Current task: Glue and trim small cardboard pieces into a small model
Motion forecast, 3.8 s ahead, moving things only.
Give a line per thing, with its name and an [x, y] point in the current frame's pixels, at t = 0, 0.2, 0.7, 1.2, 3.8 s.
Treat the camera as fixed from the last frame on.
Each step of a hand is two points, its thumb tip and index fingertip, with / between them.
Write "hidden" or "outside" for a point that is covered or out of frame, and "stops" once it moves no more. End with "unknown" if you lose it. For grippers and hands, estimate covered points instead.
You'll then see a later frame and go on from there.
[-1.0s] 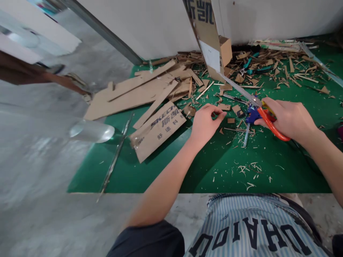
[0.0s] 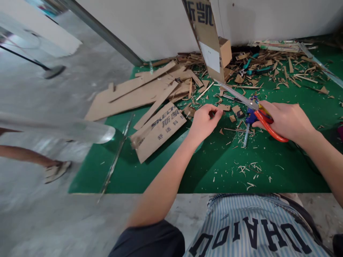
scissors with orange and yellow handles: [255, 106] [256, 105] [256, 104] [248, 103] [226, 140]
small cardboard piece: [232, 119] [232, 119] [232, 119] [241, 124] hidden
left hand: [222, 111]/[219, 116] [220, 108]/[213, 121] [222, 111]/[225, 112] [244, 120]/[240, 122] unknown
right hand: [252, 121]/[260, 106] [253, 119]/[262, 107] [252, 120]/[258, 107] [245, 126]/[247, 105] [258, 126]/[253, 118]

